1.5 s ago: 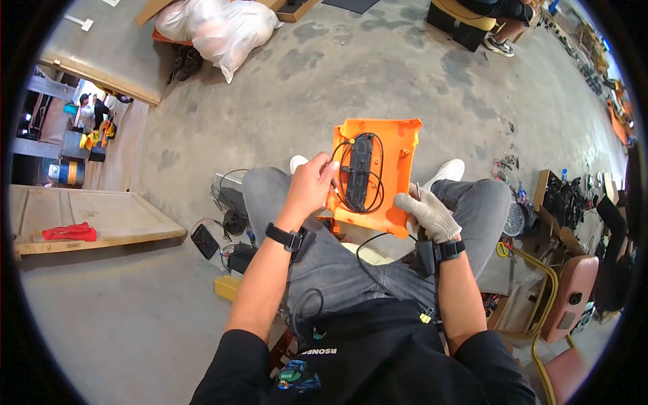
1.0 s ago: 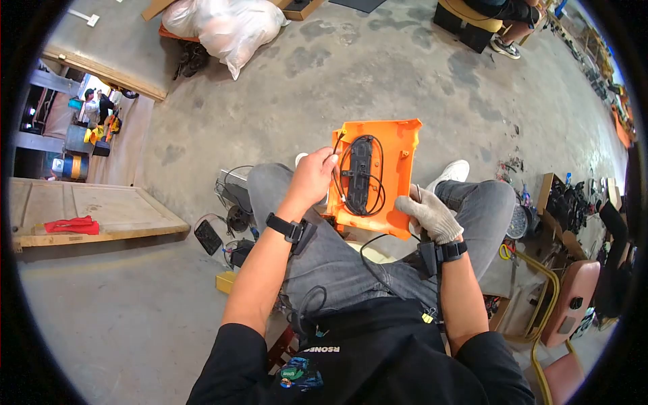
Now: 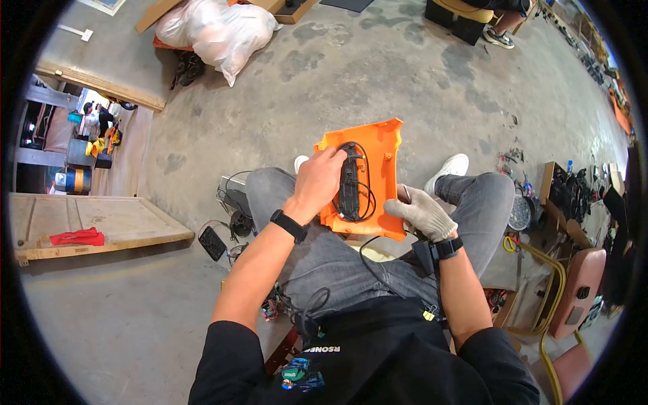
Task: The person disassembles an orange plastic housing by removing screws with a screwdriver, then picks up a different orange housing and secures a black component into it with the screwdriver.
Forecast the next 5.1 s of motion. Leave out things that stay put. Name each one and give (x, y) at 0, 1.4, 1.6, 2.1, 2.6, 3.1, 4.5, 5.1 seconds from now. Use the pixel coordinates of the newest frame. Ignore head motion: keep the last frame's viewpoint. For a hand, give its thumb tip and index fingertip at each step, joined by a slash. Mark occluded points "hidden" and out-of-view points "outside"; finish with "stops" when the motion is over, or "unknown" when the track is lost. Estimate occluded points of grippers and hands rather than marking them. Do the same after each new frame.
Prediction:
wide orange housing with black module and coiled cable: (362, 178) (360, 176) (363, 176) (379, 167) (382, 163) (334, 141) (217, 264) (220, 258)
left hand: (341, 163)/(342, 157) (345, 171)/(343, 163) (332, 173)/(326, 161) (348, 182)/(354, 183) (347, 193)/(352, 189) (304, 178)/(312, 168) (218, 276)/(221, 276) (217, 267)/(220, 268)
right hand: (389, 205)/(384, 198) (387, 202)/(384, 198) (390, 199)/(386, 196) (394, 191)/(392, 192) (404, 183)/(406, 190) (413, 171)/(396, 169) (371, 238)/(370, 237) (341, 230)/(352, 227)

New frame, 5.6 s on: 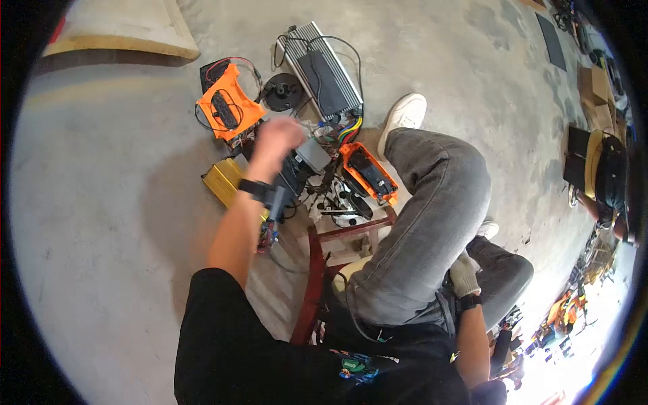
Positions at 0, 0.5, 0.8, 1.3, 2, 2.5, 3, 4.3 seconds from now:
narrow orange housing with black box component: (369, 173) (357, 165) (361, 155) (366, 151) (582, 260) (560, 305) (551, 300) (521, 275)
green-handled screwdriver: hidden hidden (463, 249) (478, 256) (530, 297) (529, 318) (523, 307) (503, 292)
left hand: (292, 128)/(294, 126) (372, 172)/(361, 174) (371, 167)/(365, 168) (362, 148)/(348, 137) (582, 249)/(588, 221) (552, 301)/(564, 281) (536, 313)/(548, 282) (528, 261)/(525, 258)
right hand: (449, 249)/(445, 246) (455, 251)/(448, 254) (455, 248)/(448, 251) (483, 253)/(471, 247) (525, 301)/(527, 286) (516, 317)/(545, 311) (518, 314)/(521, 293) (501, 298)/(495, 278)

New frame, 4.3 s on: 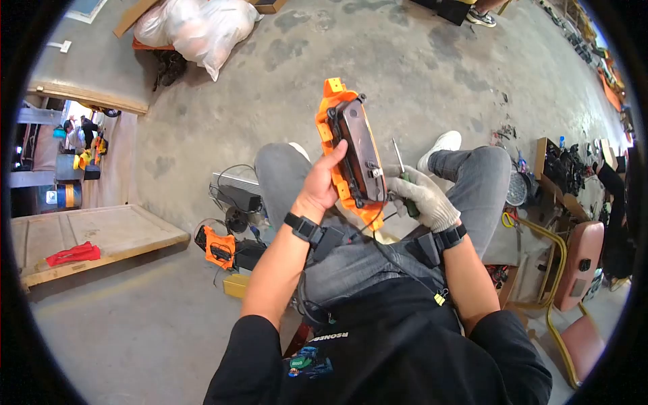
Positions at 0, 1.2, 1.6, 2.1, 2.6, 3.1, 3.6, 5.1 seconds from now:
narrow orange housing with black box component: (351, 154) (341, 143) (340, 146) (351, 154) (351, 155) (352, 157) stops
green-handled screwdriver: (404, 174) (401, 168) (401, 157) (391, 155) (386, 153) (390, 153) (390, 156) (392, 161)
left hand: (341, 140)/(358, 138) (333, 131)/(342, 127) (332, 132)/(338, 127) (343, 136)/(348, 129) (346, 141)/(347, 126) (349, 145)/(346, 126) (351, 149)/(347, 125) (355, 154)/(349, 123)
right hand: (393, 184)/(383, 177) (407, 184)/(405, 169) (416, 170)/(412, 158) (408, 170)/(405, 153) (405, 164)/(401, 151) (411, 162)/(403, 153) (413, 159)/(405, 155) (412, 171)/(407, 160)

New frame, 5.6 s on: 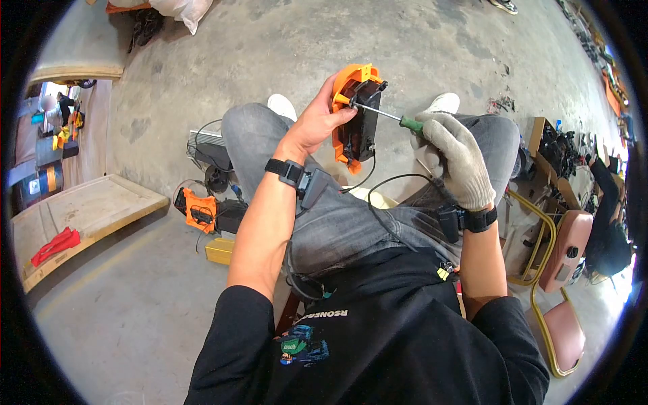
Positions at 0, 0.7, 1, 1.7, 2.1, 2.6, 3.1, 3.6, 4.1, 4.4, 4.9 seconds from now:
right hand: (431, 125)/(418, 125) (433, 123)/(425, 121) (429, 124)/(422, 127) (425, 127)/(423, 124) (434, 120)/(430, 114) (429, 120)/(422, 117) (430, 116)/(425, 113) (433, 113)/(427, 110) (432, 114)/(425, 112) (428, 122)/(424, 112) (437, 112)/(429, 106)

